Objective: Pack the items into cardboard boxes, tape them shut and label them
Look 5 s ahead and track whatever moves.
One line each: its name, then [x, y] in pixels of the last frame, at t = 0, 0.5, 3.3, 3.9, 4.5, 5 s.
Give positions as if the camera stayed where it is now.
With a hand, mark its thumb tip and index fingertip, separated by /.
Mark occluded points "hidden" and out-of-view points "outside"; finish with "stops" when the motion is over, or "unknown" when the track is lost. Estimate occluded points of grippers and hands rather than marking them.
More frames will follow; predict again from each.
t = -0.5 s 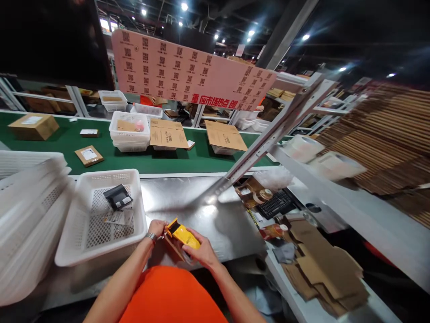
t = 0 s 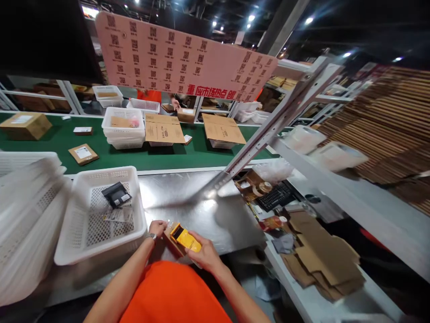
small brown cardboard box: [175, 244] [176, 247] [178, 227] [178, 233] [178, 234] [174, 234]
yellow tape dispenser: [185, 239] [185, 239] [207, 229] stops
black packet with white sticker: [116, 195] [116, 195] [182, 228] hidden hidden hidden
left hand: [173, 219]/[166, 230] [172, 220]/[171, 231] [174, 228]/[177, 225] [182, 239]/[182, 235] [173, 226]/[175, 219] [174, 241]/[169, 227]
right hand: [186, 251]/[184, 234] [186, 250]/[183, 233] [188, 229]/[186, 223] [188, 233]/[186, 231] [179, 231]/[181, 229] [178, 231]/[181, 229]

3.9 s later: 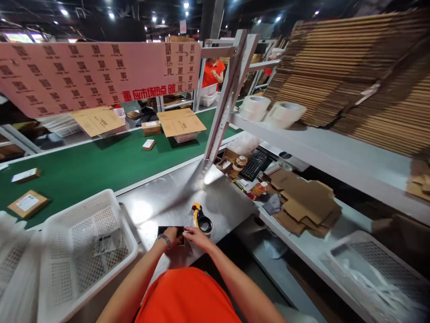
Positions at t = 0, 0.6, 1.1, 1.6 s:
left hand: [179, 242]/[179, 238] [166, 233]/[168, 225] [171, 247]/[165, 235] [169, 238]/[155, 226]
right hand: [181, 234]/[181, 232] [174, 236]/[176, 232] [174, 235]/[177, 232] [176, 227]/[175, 230]

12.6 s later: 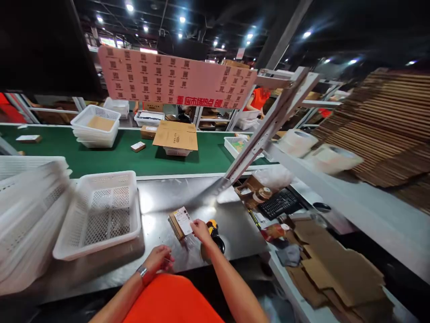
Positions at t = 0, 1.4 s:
white shipping label: [184, 221] [175, 216]
left hand: [176, 246]/[170, 252] [164, 238]/[160, 243]
right hand: [190, 223]/[192, 226] [172, 227]/[171, 212]

